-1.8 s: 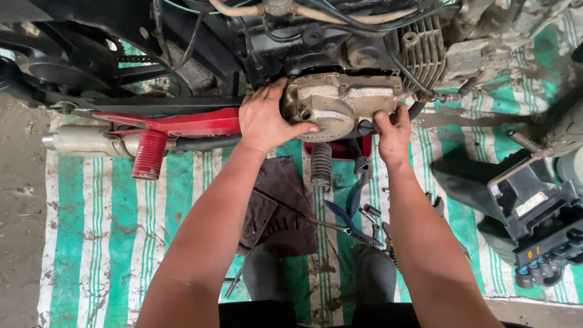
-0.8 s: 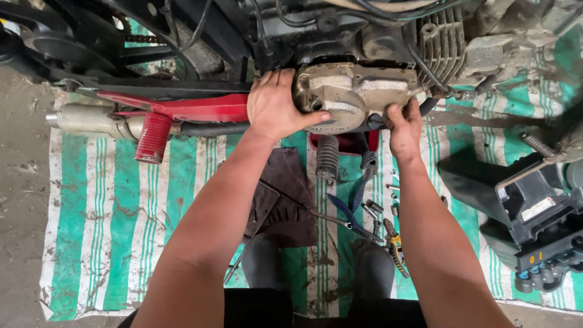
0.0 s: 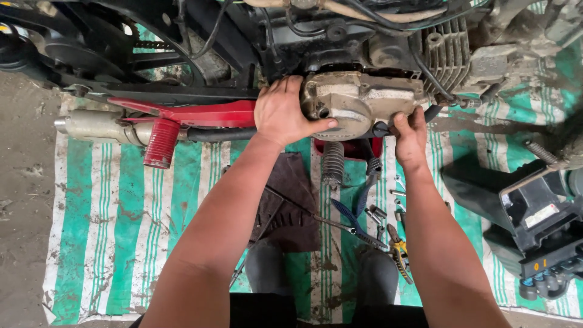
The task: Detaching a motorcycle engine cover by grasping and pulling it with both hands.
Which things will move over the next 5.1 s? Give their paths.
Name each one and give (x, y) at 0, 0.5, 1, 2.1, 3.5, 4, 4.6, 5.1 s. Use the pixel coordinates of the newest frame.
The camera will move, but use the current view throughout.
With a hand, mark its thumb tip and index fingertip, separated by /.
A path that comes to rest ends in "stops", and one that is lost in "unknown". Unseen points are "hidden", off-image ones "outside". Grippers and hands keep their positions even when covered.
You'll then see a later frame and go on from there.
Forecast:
left hand: (332, 126)/(300, 82) (332, 129)/(300, 85) (335, 126)/(300, 81) (334, 129)/(301, 77) (336, 152)/(316, 155) (360, 181)/(330, 146) (334, 152)/(322, 145) (324, 136)/(321, 143)
right hand: (395, 108)/(413, 99) (397, 109)/(418, 102) (397, 110)/(407, 101) (327, 157)/(331, 160) (312, 233)/(313, 229) (318, 214)/(313, 201) (321, 182)/(323, 168) (345, 142)/(333, 152)

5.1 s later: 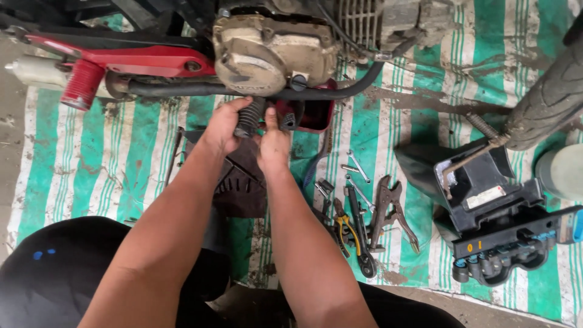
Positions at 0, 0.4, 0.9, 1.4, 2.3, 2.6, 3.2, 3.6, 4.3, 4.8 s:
ribbed rubber footpeg sleeve: (250, 118) (254, 122) (258, 122) (261, 119) (267, 116) (264, 118) (264, 122) (264, 123) (265, 125) (264, 130)
left hand: (252, 95)/(253, 104) (255, 97)/(258, 104) (256, 101)/(257, 103) (251, 102)/(254, 104) (263, 98)/(265, 104) (250, 97)/(260, 104) (259, 95)/(266, 101) (268, 107)/(274, 111) (276, 134)/(282, 135) (265, 128)/(267, 124)
right hand: (268, 101)/(264, 114) (263, 96)/(279, 112) (267, 92)/(281, 107) (269, 95)/(281, 106) (272, 98)/(278, 102) (274, 102)/(276, 101) (266, 96)/(265, 98) (270, 96)/(269, 98) (270, 98)/(274, 103) (267, 96)/(265, 104)

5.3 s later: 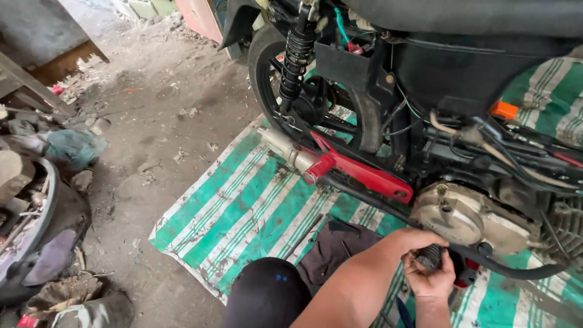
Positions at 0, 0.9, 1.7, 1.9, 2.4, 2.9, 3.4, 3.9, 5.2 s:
ribbed rubber footpeg sleeve: (429, 257) (430, 261) (418, 257) (412, 258) (410, 256) (413, 257) (412, 253) (417, 249) (413, 251)
left hand: (451, 241)/(433, 251) (450, 241)/(434, 249) (440, 248)/(423, 252) (433, 248)/(416, 249) (432, 243)/(410, 243) (439, 245)/(423, 250) (433, 248)/(414, 247) (428, 226)/(413, 235) (436, 238)/(418, 240)
right hand: (449, 248)/(427, 241) (432, 243)/(430, 249) (418, 241)/(411, 243) (417, 240)/(413, 244) (416, 239)/(412, 240) (410, 238)/(410, 243) (413, 236)/(412, 241) (426, 233)/(417, 235) (414, 235)/(413, 238)

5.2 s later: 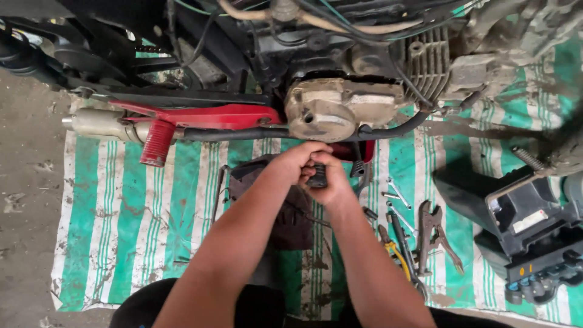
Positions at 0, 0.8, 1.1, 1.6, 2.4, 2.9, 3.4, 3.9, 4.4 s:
left hand: (332, 148)/(319, 157) (330, 149)/(314, 154) (326, 147)/(319, 156) (315, 143)/(307, 155) (330, 149)/(311, 156) (334, 147)/(322, 156) (327, 149)/(318, 158) (330, 147)/(321, 161) (333, 151)/(320, 156)

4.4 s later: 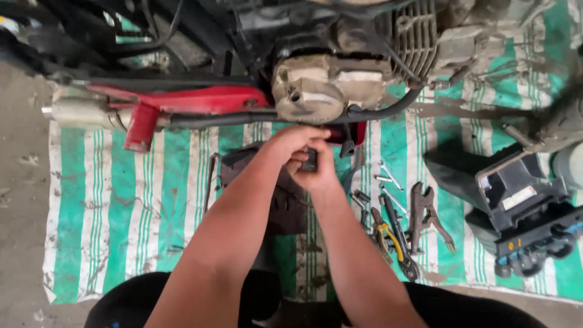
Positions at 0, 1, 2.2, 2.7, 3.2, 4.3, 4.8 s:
left hand: (324, 135)/(311, 142) (325, 135)/(315, 147) (321, 129)/(314, 144) (321, 131)/(311, 149) (256, 97)/(265, 108) (190, 134)/(197, 116) (296, 111)/(271, 64)
right hand: (305, 138)/(306, 145) (300, 144)/(301, 147) (303, 149)/(304, 153) (310, 148)/(306, 152) (351, 158)/(329, 171) (243, 195)/(263, 183) (396, 103)/(401, 105)

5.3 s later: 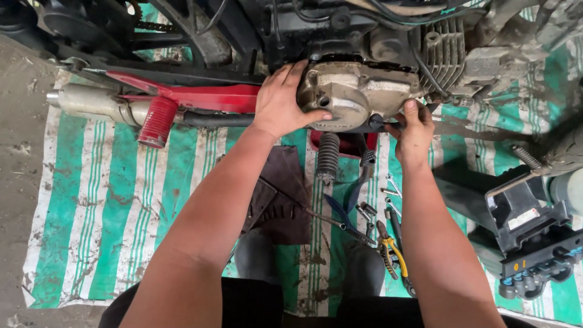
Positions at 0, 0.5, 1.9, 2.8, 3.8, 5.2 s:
ribbed rubber footpeg sleeve: (327, 156) (327, 156) (331, 164) (327, 165) (329, 171) (326, 174)
left hand: (331, 115)/(304, 59) (338, 122)/(317, 133) (349, 137)/(332, 149) (343, 142)/(326, 154) (342, 152)/(332, 154) (344, 146)/(325, 155)
right hand: (411, 101)/(410, 101) (377, 164)/(325, 170) (321, 149)/(321, 153) (317, 154)/(318, 156) (325, 152)/(326, 158) (318, 162)/(319, 163)

